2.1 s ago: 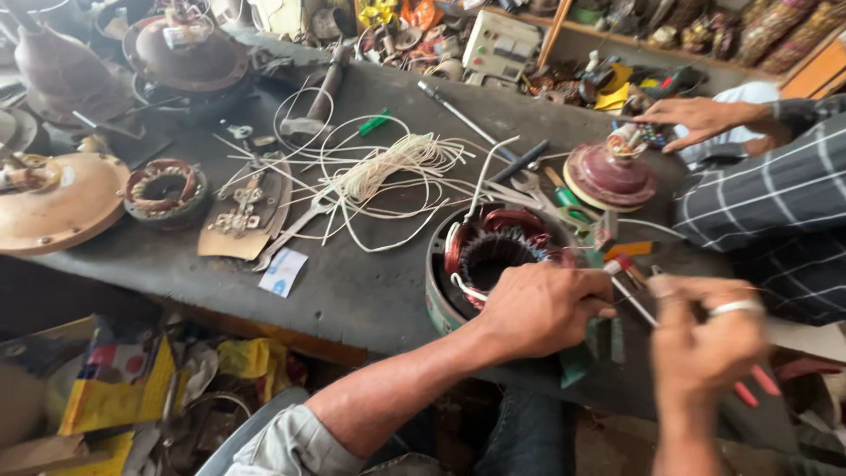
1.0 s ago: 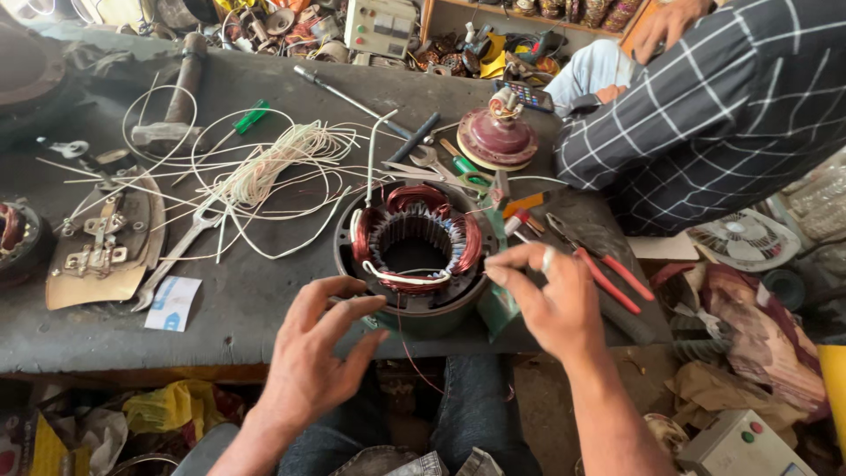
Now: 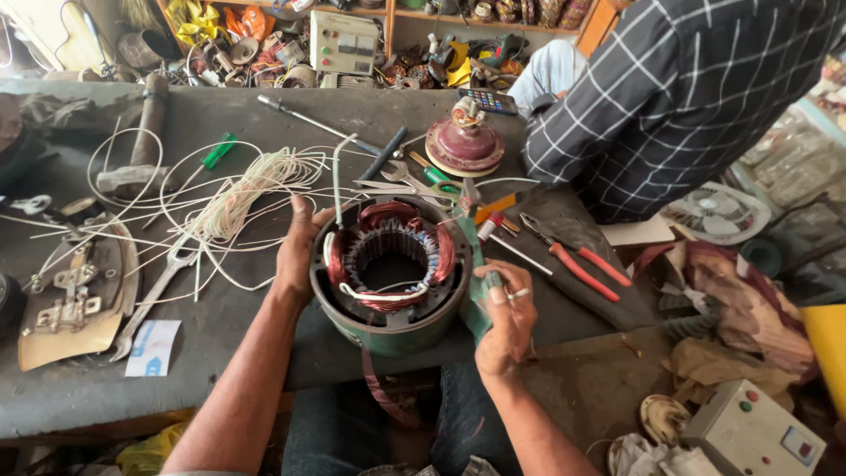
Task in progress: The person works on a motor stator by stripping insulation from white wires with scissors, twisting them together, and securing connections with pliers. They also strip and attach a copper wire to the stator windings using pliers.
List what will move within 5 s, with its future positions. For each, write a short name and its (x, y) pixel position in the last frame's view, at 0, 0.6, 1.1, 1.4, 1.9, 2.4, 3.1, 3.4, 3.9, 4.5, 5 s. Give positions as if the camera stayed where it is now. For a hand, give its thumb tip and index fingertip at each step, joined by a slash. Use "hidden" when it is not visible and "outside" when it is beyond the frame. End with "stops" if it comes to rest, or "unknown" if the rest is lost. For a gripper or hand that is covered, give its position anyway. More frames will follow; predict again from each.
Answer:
thin copper wire: (373, 381) (373, 381) (456, 388) (470, 343) (457, 307) (465, 313) (471, 298) (494, 290) (470, 299) (477, 297) hidden
left hand: (289, 201)/(343, 210) (261, 277)/(308, 251) (422, 362)/(427, 335) (433, 339)/(438, 310) (447, 345)/(467, 291) (444, 331)/(455, 306) (449, 312)/(452, 298) (448, 312)/(454, 299) (449, 311)/(453, 297) (457, 311)/(460, 285) (449, 309)/(464, 296)
right hand: (497, 292)/(482, 273) (503, 256)/(486, 237) (479, 299)/(470, 288) (454, 342)/(457, 325) (474, 328)/(483, 318) (489, 323)/(495, 315) (505, 287)/(508, 283) (480, 343)/(482, 333) (471, 300)/(468, 293) (473, 300)/(472, 295) (593, 248)/(596, 240)

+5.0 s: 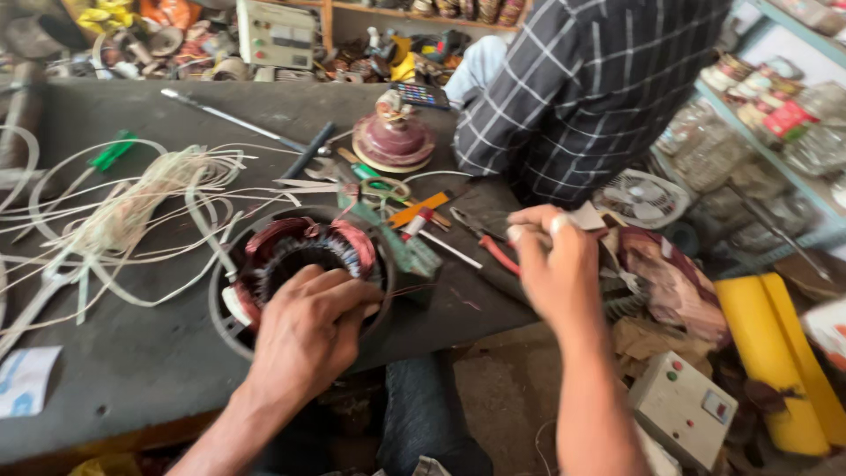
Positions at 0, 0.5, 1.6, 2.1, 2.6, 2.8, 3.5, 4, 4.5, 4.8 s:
red-handled pliers: (490, 245) (542, 259) (419, 347) (417, 347) (414, 347) (414, 348) (416, 344) (417, 339) (422, 340) (423, 344)
left hand: (363, 312)/(377, 297) (369, 307)/(374, 295) (372, 312)/(375, 296) (376, 293)/(371, 273) (413, 282)/(419, 262) (417, 296)/(433, 281) (423, 291)/(434, 280) (416, 251)/(433, 244) (411, 258)/(430, 252) (412, 253)/(428, 238)
right hand: (509, 240)/(513, 232) (550, 286)/(547, 281) (418, 383)/(417, 351) (408, 380)/(410, 354) (397, 379)/(400, 364) (397, 376)/(403, 368) (399, 374)/(405, 367) (409, 371)/(413, 373) (416, 371)/(422, 375) (426, 384)/(414, 377)

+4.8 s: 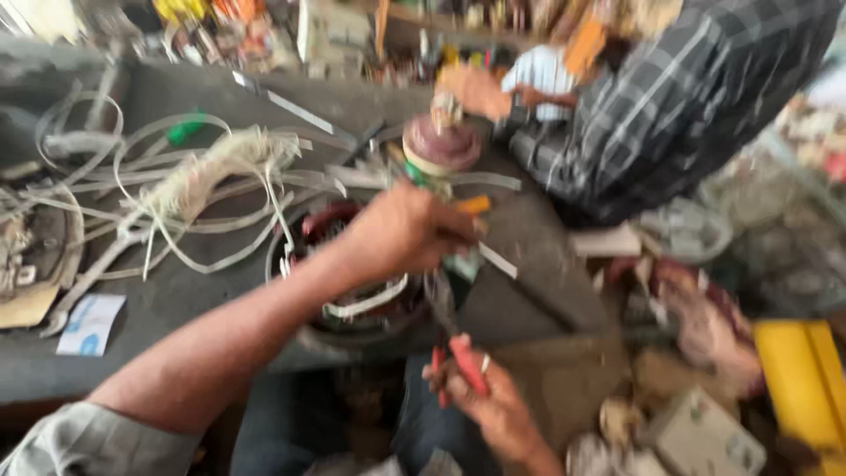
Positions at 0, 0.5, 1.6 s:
red-handled pliers: (453, 344) (467, 368) (558, 267)
left hand: (459, 251)/(476, 238) (463, 261)/(474, 244) (476, 253)/(483, 242)
right hand: (453, 383)/(441, 375) (473, 406)/(460, 395) (541, 280)/(569, 246)

